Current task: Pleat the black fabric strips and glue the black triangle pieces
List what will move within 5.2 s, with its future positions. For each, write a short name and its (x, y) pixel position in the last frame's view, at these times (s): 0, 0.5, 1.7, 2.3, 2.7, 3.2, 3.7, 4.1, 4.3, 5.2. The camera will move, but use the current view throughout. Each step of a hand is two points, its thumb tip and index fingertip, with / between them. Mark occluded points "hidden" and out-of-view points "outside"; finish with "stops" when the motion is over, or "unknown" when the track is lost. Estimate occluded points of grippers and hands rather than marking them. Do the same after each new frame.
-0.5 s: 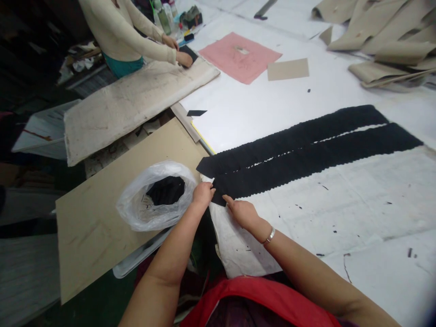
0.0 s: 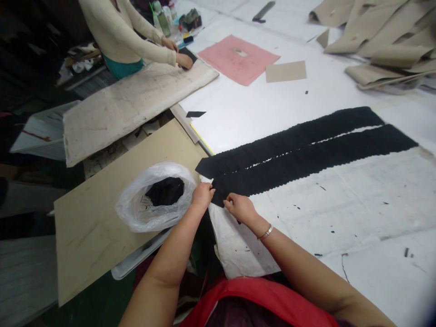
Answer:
single black triangle fabric piece: hidden (228, 211) (228, 211) (230, 210) (230, 210) (230, 209) (239, 212) (238, 210) (232, 214) (215, 194)
left hand: (214, 190)/(213, 189) (213, 190)/(213, 189) (214, 190)/(214, 189) (212, 186)/(212, 186) (212, 186)/(211, 185) (212, 186)/(209, 180) (218, 192)/(216, 188) (230, 204)/(233, 206) (229, 209)/(228, 208) (210, 186)/(208, 186)
right hand: (226, 202)/(229, 203) (223, 197)/(225, 198) (225, 194)/(227, 196) (224, 195)/(229, 194) (225, 194)/(228, 194) (224, 195)/(228, 194) (235, 197)/(236, 195) (237, 195)/(237, 190) (233, 207)/(233, 202) (217, 199)/(221, 203)

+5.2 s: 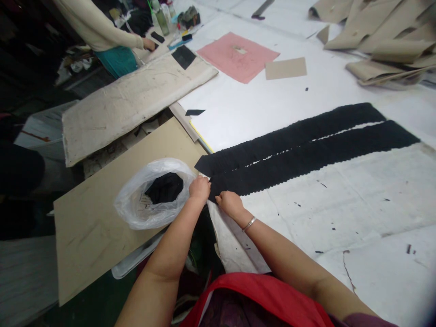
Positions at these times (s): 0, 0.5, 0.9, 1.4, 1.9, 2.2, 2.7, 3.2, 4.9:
left hand: (210, 184)/(208, 184) (210, 183)/(210, 180) (216, 196)/(216, 191) (215, 196)/(215, 190) (217, 196)/(216, 190) (205, 191)/(207, 186) (154, 193)/(154, 189) (167, 211)/(167, 214) (156, 190)/(158, 188)
right hand: (217, 197)/(221, 201) (218, 199)/(224, 200) (224, 201)/(225, 200) (221, 199)/(223, 200) (222, 197)/(224, 199) (228, 199)/(230, 197) (224, 215)/(225, 214) (182, 227)/(177, 220) (177, 206)/(177, 202)

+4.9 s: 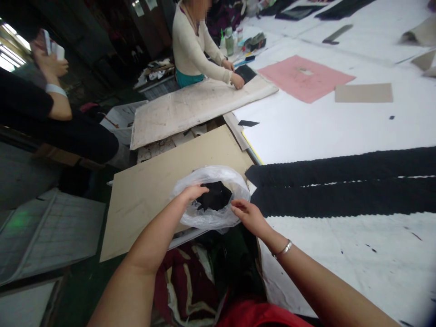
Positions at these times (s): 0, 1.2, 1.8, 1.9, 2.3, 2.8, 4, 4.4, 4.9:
loose bunch of black fabric pieces: (215, 195) (393, 295) outside outside outside outside outside outside (400, 302)
left hand: (209, 188)/(210, 186) (382, 287)/(365, 270) outside/(430, 294) outside/(424, 292) outside/(418, 290) outside outside outside/(419, 268) (387, 280)/(381, 278)
right hand: (233, 208)/(231, 205) outside outside outside outside outside outside outside (412, 302)/(394, 292)

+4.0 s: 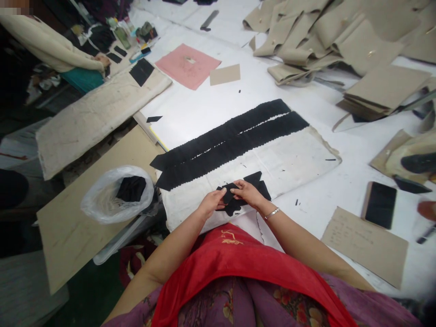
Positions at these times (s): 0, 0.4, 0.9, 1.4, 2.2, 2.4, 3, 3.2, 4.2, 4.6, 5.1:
loose bunch of black fabric pieces: (232, 200) (222, 197) (218, 202) (221, 199) (223, 200) (222, 199) (220, 198) (218, 199) (200, 205) (204, 202) (212, 200)
left hand: (226, 191)/(226, 195) (213, 179)/(212, 182) (210, 194)/(210, 194) (209, 195)/(209, 193) (196, 196)/(195, 194) (199, 196)/(199, 194) (200, 201)/(202, 198) (197, 206)/(199, 200) (194, 199)/(188, 190) (198, 199)/(202, 196) (203, 190)/(209, 190)
right hand: (230, 191)/(232, 187) (226, 189)/(224, 186) (225, 199)/(222, 199) (228, 215)/(229, 212) (225, 190)/(223, 191) (222, 187)/(222, 186) (218, 190)/(217, 187) (218, 189)/(215, 184) (199, 200)/(201, 199) (202, 197)/(204, 195) (214, 193)/(212, 192)

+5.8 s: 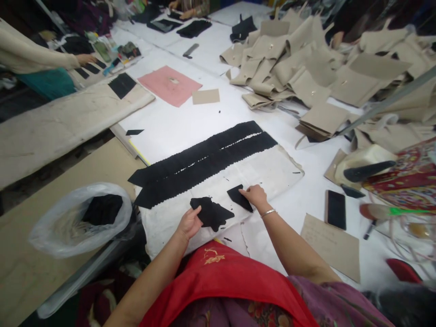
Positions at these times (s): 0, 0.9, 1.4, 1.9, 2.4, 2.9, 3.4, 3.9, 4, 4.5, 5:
loose bunch of black fabric pieces: (211, 213) (205, 214) (200, 215) (206, 216) (207, 218) (206, 218) (211, 218) (211, 219) (211, 220) (210, 220) (214, 218)
small stack of black triangle pieces: (239, 197) (227, 199) (233, 211) (233, 211) (233, 211) (233, 211) (239, 202) (239, 201) (240, 201) (240, 204) (236, 200)
left hand: (202, 209)/(205, 204) (182, 207)/(184, 202) (181, 213)/(184, 210) (194, 229)/(195, 215) (199, 227)/(200, 213) (203, 225)/(203, 212) (202, 217)/(205, 213) (206, 220)/(208, 216) (207, 220)/(208, 217) (207, 222)/(207, 219) (209, 218)/(210, 215)
right hand: (241, 191)/(248, 196) (232, 192)/(231, 194) (201, 219)/(200, 222) (202, 215)/(203, 206) (200, 215)/(199, 209) (203, 217)/(206, 217) (229, 203)/(228, 199) (246, 205)/(246, 196) (244, 205)/(245, 193) (241, 214)/(242, 207) (241, 205)/(236, 202)

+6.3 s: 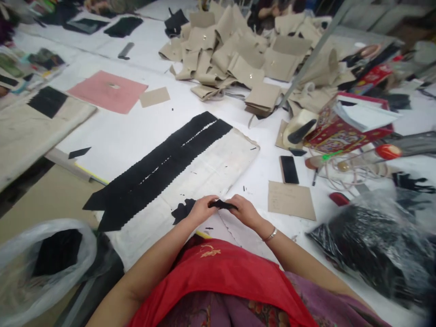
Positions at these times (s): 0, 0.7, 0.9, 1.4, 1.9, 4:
small stack of black triangle pieces: (222, 204) (250, 216) (251, 216) (255, 216) (255, 214) (183, 227)
left hand: (216, 208)/(219, 200) (242, 214)/(244, 211) (243, 214)/(244, 210) (244, 215)/(248, 211) (247, 216)/(248, 213) (191, 217)/(191, 201)
right hand: (229, 208)/(225, 205) (251, 222)/(249, 210) (252, 221)/(250, 208) (254, 221)/(252, 209) (250, 222)/(251, 209) (201, 203)/(187, 200)

